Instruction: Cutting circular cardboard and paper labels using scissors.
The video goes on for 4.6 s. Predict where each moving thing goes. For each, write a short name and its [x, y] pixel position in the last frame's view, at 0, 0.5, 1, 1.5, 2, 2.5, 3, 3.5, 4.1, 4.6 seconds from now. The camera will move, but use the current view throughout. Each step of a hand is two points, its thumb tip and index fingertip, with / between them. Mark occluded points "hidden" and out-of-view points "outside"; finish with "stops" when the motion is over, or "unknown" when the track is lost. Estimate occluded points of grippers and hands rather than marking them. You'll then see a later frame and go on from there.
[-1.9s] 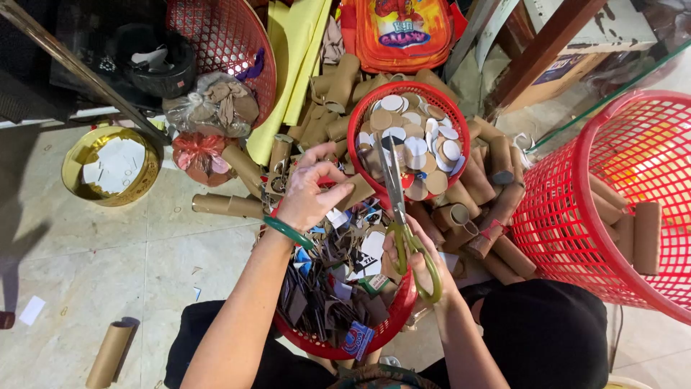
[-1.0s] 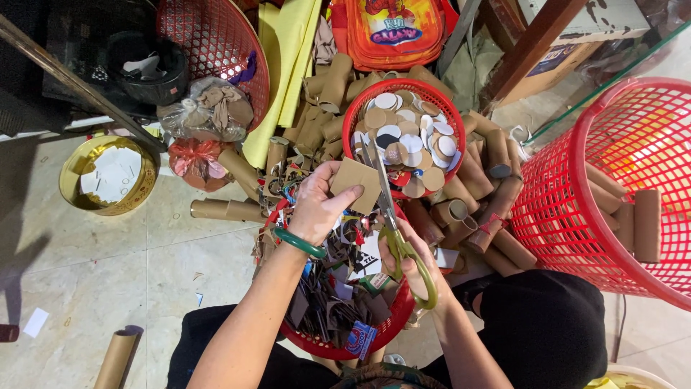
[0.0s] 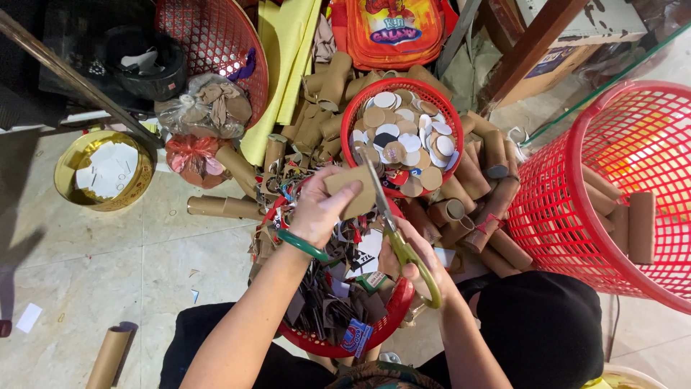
olive-handled scissors: [391, 225] [384, 226] [374, 224] [376, 227] [376, 225] [373, 226] [377, 227] [385, 227] [382, 221] [385, 226]
brown cardboard piece: [351, 191] [342, 197] [336, 186] [339, 193] [348, 189] [349, 193] [341, 189] [345, 193] [351, 185] [351, 192]
left hand: [356, 186]/[351, 175] [349, 193]/[347, 183] [345, 190]/[340, 178] [348, 191]/[343, 181] [356, 191]/[358, 179] [356, 201]/[357, 185] [348, 199]/[352, 178] [351, 206]/[358, 189] [352, 189]/[357, 175] [354, 195]/[361, 183]
right hand: [412, 274]/[379, 219] [409, 276]/[381, 229] [396, 272]/[367, 228] [398, 275]/[369, 232] [391, 272]/[368, 217] [398, 273]/[364, 218] [402, 271]/[369, 226] [390, 255]/[378, 231] [407, 271]/[372, 221] [409, 273]/[373, 227]

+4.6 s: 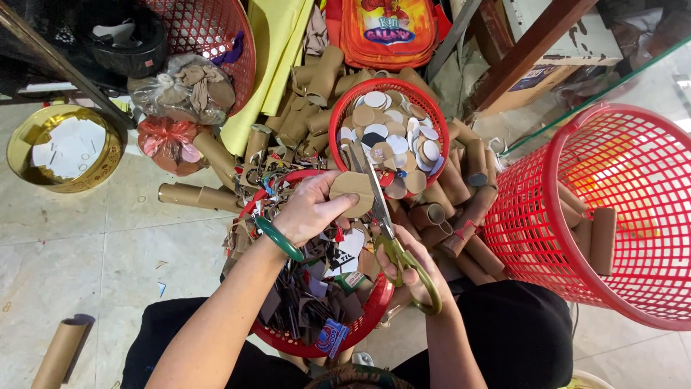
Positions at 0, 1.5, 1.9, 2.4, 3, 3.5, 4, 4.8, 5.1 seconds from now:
olive-handled scissors: [387, 229] [382, 228] [386, 230] [388, 229] [381, 230] [392, 214] [387, 218] [377, 228] [379, 229]
brown cardboard piece: [352, 193] [350, 200] [349, 196] [353, 197] [330, 167] hidden hidden hidden hidden
white card with blue stripe: hidden hidden hidden hidden [311, 215] [311, 215] [327, 200] [347, 189] [345, 190]
left hand: [355, 196]/[362, 185] [349, 202]/[352, 193] [345, 196]/[346, 190] [349, 194]/[349, 188] [320, 168]/[316, 166] [321, 194]/[312, 189] [322, 201]/[317, 194] [348, 188]/[338, 181] [346, 187]/[337, 180]
right hand: [413, 277]/[372, 229] [412, 277]/[370, 223] [414, 276]/[371, 230] [419, 277]/[373, 230] [411, 270]/[370, 228] [391, 223]/[386, 214] [393, 240]/[378, 224] [396, 276]/[372, 216] [400, 270]/[363, 228]

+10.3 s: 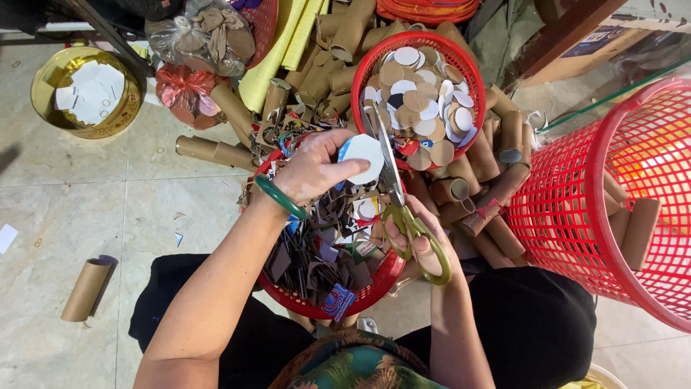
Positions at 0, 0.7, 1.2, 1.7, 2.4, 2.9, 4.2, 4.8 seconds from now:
olive-handled scissors: [398, 200] [395, 200] [397, 200] [392, 200] [401, 187] [410, 184] [374, 217] [389, 202]
white card with blue stripe: [361, 158] [356, 157] [357, 159] [344, 154] [367, 108] [405, 108] stops
red and black printed card: hidden hidden hidden hidden hidden [341, 161] [311, 162] [337, 143]
left hand: [365, 165]/[370, 148] [359, 162]/[366, 152] [356, 163]/[362, 155] [344, 153]/[347, 146] [338, 134]/[343, 131] [370, 209]/[376, 205] [315, 168]/[303, 164] [334, 144]/[307, 88]
right hand: [424, 245]/[382, 198] [421, 248]/[380, 198] [424, 247]/[383, 199] [406, 237]/[379, 205] [408, 215]/[389, 196] [415, 192]/[401, 190] [367, 228]/[373, 230] [396, 224]/[383, 207]

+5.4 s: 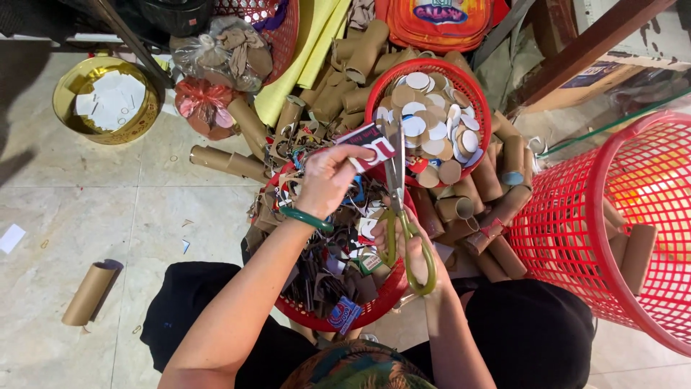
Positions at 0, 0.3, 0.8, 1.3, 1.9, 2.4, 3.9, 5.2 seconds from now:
red and black printed card: [365, 148] [366, 150] [369, 161] [366, 163] [367, 169] [369, 177] [363, 168] [364, 162]
left hand: [358, 163]/[370, 154] [367, 168]/[369, 152] [378, 172]/[366, 155] [367, 167]/[359, 155] [372, 173]/[368, 158] [374, 183]/[372, 167] [364, 166]/[358, 148] [367, 166]/[359, 150]
right hand: [420, 242]/[386, 199] [420, 249]/[387, 196] [404, 254]/[388, 198] [405, 249]/[385, 202] [420, 253]/[384, 211] [423, 257]/[385, 206] [430, 256]/[387, 210] [415, 248]/[382, 214]

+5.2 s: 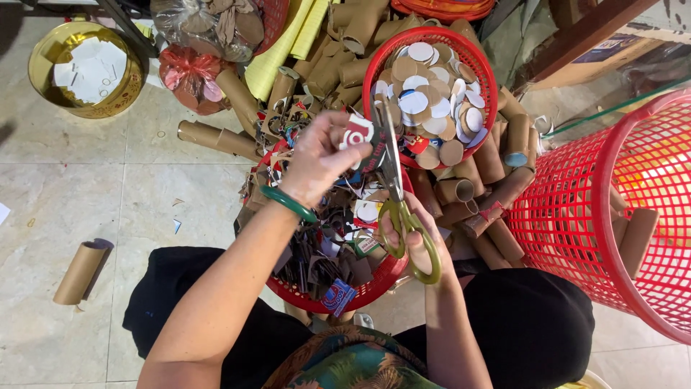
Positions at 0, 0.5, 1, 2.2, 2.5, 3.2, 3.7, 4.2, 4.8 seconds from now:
olive-handled scissors: [396, 194] [396, 192] [401, 193] [400, 195] [401, 194] [399, 192] [394, 193] [393, 191] [421, 179]
red and black printed card: [362, 140] [367, 132] [370, 149] [368, 155] [368, 156] [371, 159] [358, 151] [361, 120] [393, 115]
left hand: [365, 145]/[357, 127] [373, 142]/[370, 124] [375, 158]/[378, 140] [370, 161]/[373, 146] [370, 155]/[370, 143] [366, 154]/[364, 145] [353, 138]/[345, 130] [341, 125]/[336, 118] [327, 166]/[323, 148]
right hand: [416, 237]/[381, 197] [434, 240]/[380, 186] [427, 242]/[383, 189] [428, 242]/[382, 194] [434, 249]/[386, 189] [433, 238]/[381, 189] [420, 232]/[383, 201] [406, 219]/[384, 197] [427, 188]/[409, 187]

